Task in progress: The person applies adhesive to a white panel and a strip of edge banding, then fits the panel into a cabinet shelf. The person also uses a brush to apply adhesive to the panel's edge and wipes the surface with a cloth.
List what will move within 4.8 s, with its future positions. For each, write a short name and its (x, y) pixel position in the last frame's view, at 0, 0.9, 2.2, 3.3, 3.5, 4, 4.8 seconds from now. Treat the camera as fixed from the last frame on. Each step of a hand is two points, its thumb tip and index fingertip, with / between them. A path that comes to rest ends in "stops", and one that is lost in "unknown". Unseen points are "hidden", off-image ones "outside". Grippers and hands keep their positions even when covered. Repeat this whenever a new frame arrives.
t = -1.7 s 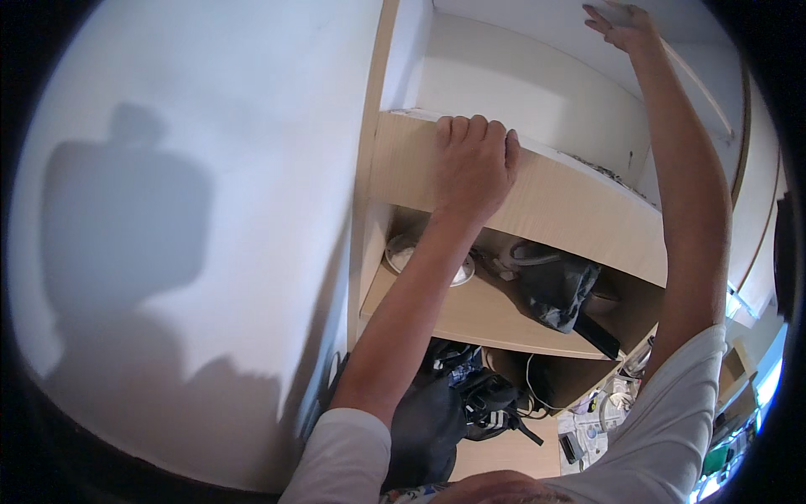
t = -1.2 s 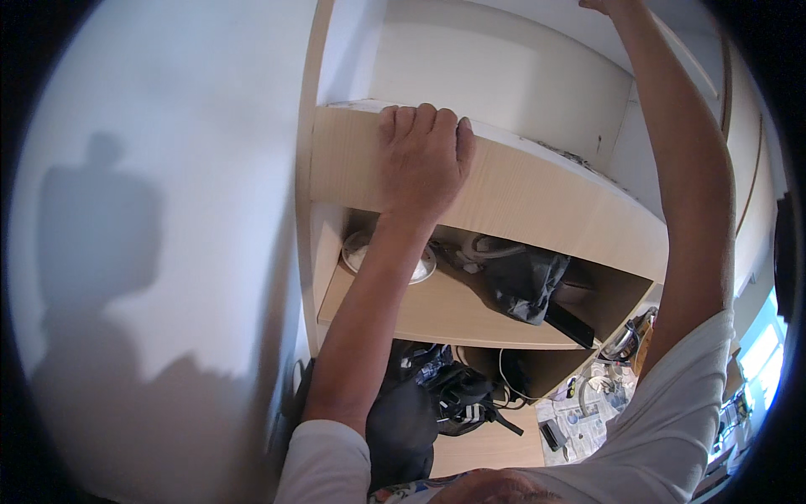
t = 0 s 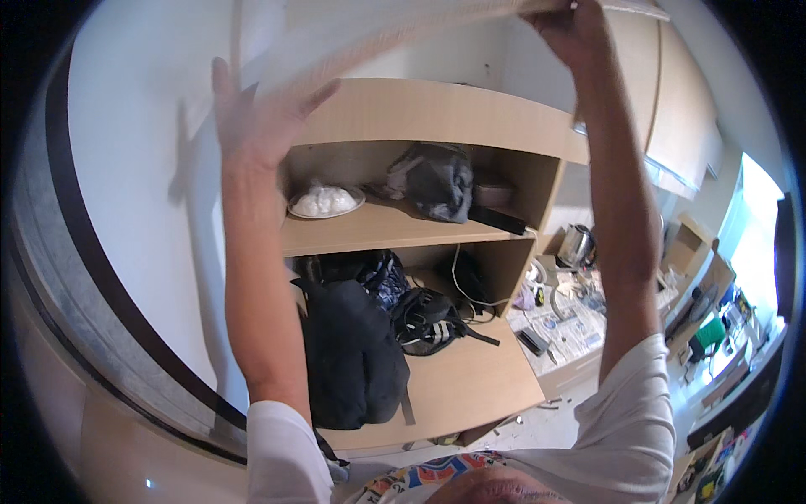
white laminated plywood panel: (409, 28) (619, 402) (596, 349) (634, 298) (631, 295) (653, 278) (662, 278)
plastic bottle of yellow adhesive: hidden (621, 271) (621, 271) (621, 271) (621, 271) (621, 271) (641, 264)
left hand: (253, 64)/(299, 58) (495, 416)/(486, 407) (523, 360)/(508, 370) (659, 318)/(660, 298) (662, 311)/(664, 294) (665, 299)/(668, 294) (669, 298)/(673, 290)
right hand: outside (667, 434)/(661, 429) (629, 359)/(618, 360) (633, 348)/(625, 337) (635, 356)/(627, 345) (631, 331)/(620, 331) (643, 261)/(635, 256)

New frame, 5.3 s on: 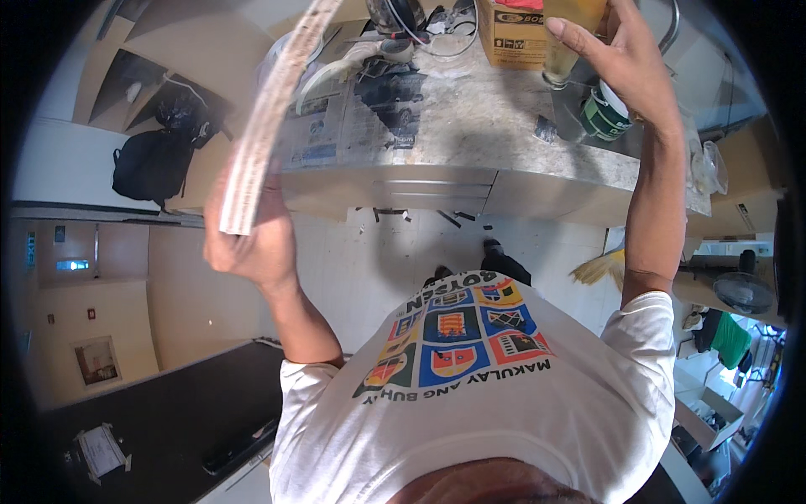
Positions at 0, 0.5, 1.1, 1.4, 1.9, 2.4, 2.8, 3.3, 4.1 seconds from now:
white laminated plywood panel: (271, 101) (281, 104) (302, 83) (310, 76) (309, 93) (306, 92) (308, 95) (285, 122) (286, 122)
plastic bottle of yellow adhesive: (569, 25) (515, 3) outside outside outside outside outside (501, 47) (493, 58)
left hand: (271, 161)/(233, 156) (274, 171)/(240, 165) (283, 175)/(251, 167) (286, 173)/(251, 167) (292, 182)/(266, 168) (287, 182)/(262, 169) (291, 184)/(266, 168) (310, 179)/(276, 167) (310, 178)/(281, 167)
right hand: (545, 25)/outside (508, 19)/outside outside outside outside outside outside (434, 107)/outside (447, 85)/outside

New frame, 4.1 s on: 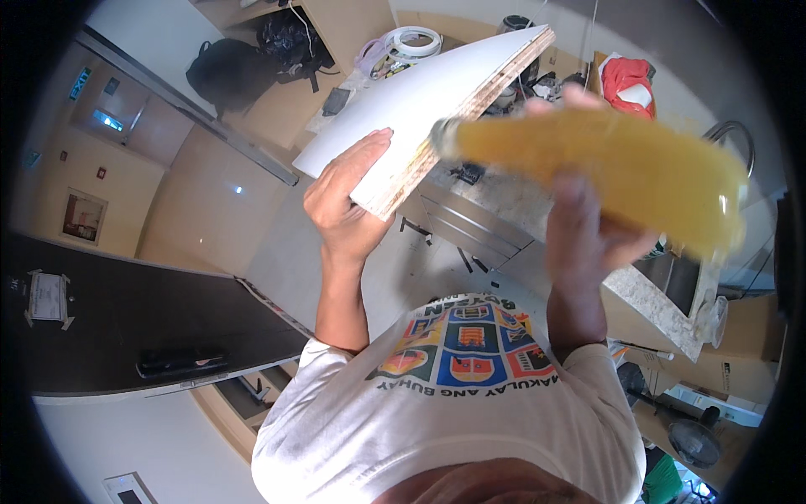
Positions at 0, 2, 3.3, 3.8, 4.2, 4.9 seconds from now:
white laminated plywood panel: (405, 111) (418, 116) (431, 118) (436, 114) (437, 120) (436, 121)
plastic bottle of yellow adhesive: (598, 161) (554, 339) (622, 143) (628, 155) (630, 132) (629, 133)
left hand: (399, 167)/(383, 145) (416, 181)/(391, 155) (412, 175)/(393, 160) (406, 178)/(396, 160) (413, 175)/(397, 160) (411, 182)/(403, 164)
right hand: (565, 166)/(609, 99) (533, 303)/(594, 154) (606, 130)/(634, 93) (580, 140)/(614, 98) (611, 145)/(609, 99) (579, 152)/(615, 108)

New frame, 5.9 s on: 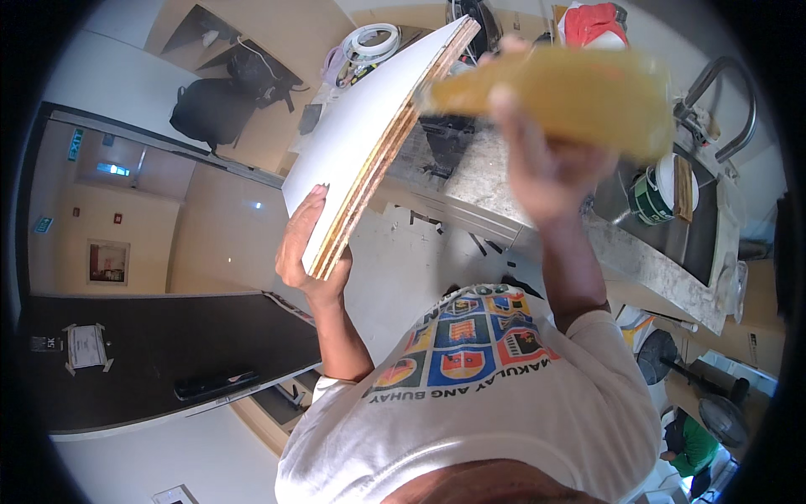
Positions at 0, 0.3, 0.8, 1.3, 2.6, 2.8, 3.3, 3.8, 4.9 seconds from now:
white laminated plywood panel: (359, 136) (361, 135) (361, 136) (359, 138) (367, 131) (370, 131) (370, 129) (373, 128) (379, 133)
plastic bottle of yellow adhesive: (560, 91) (555, 96) (564, 52) (543, 102) (568, 34) (579, 16) (588, 22) (576, 12) (579, 36)
left hand: (335, 214)/(320, 201) (337, 213)/(322, 203) (337, 212)/(322, 203) (339, 218)/(324, 206) (336, 216)/(318, 207) (339, 217)/(321, 209) (341, 214)/(320, 208) (348, 213)/(328, 208) (358, 214)/(339, 207)
right hand: (493, 91)/(521, 44) (506, 84)/(521, 47) (512, 67)/(545, 31) (487, 103)/(516, 52) (537, 25)/(542, 18) (552, 12)/(563, 2) (568, 7)/(574, 1) (552, 6)/(558, 0) (549, 30)/(558, 18)

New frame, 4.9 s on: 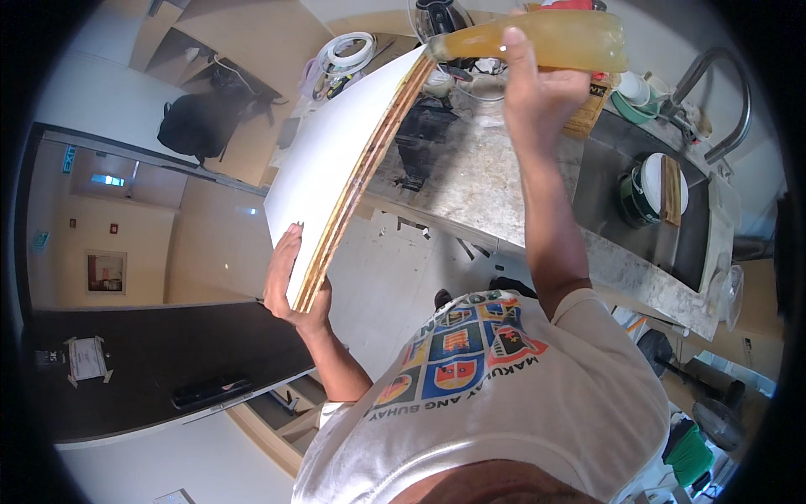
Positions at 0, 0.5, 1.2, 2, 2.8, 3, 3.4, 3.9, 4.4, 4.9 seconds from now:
white laminated plywood panel: (334, 161) (346, 167) (393, 196) (396, 206) (401, 203) (400, 201) (399, 202) (401, 189) (400, 186) (401, 180)
plastic bottle of yellow adhesive: (535, 40) (543, 44) (572, 182) (547, 115) (550, 124) stops
left hand: (316, 242)/(298, 236) (323, 250)/(308, 242) (405, 275)/(406, 267) (415, 285)/(427, 270) (413, 285)/(426, 268) (413, 283)/(426, 266) (413, 283)/(425, 268) (406, 281)/(401, 259) (403, 276)/(398, 256) (402, 264)/(394, 239)
right hand: (496, 39)/(508, 23) (502, 48)/(520, 30) (587, 170)/(578, 165) (555, 112)/(542, 109) (551, 178)/(545, 155) (529, 177)/(498, 165) (518, 213)/(496, 211) (507, 179)/(513, 137) (510, 144)/(507, 112) (491, 157)/(491, 119)

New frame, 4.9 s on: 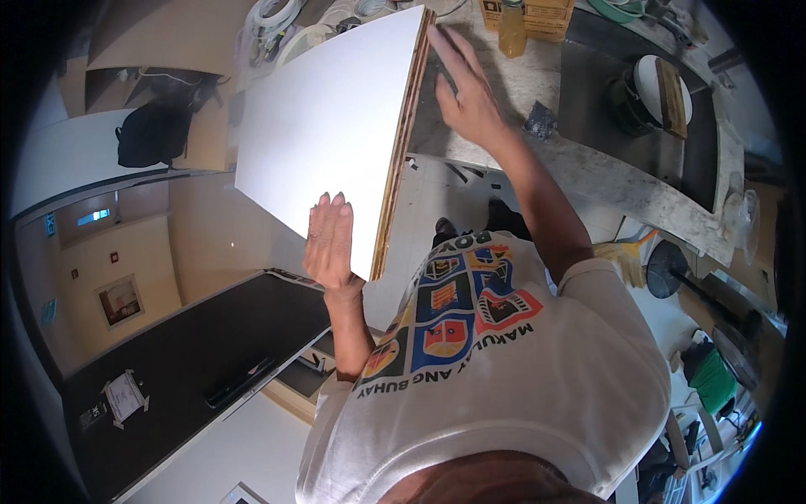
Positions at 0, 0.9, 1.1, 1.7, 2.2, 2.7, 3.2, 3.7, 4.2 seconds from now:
white laminated plywood panel: (338, 132) (342, 122) (345, 120) (362, 126) (367, 126) (365, 126) (363, 127) (361, 136) (358, 125)
left hand: (362, 224)/(345, 201) (387, 199)/(373, 173) (390, 202)/(381, 179) (411, 203)/(416, 177) (427, 199)/(414, 175) (425, 194)/(410, 171) (424, 194)/(409, 171) (418, 202)/(417, 178) (402, 205)/(391, 184)
right hand: (442, 78)/(428, 35) (453, 195)/(451, 165) (483, 93)/(485, 40) (489, 210)/(474, 190) (474, 195)/(474, 147) (443, 259)/(431, 234) (454, 249)/(433, 242) (463, 235)/(437, 218) (474, 129)/(477, 78)

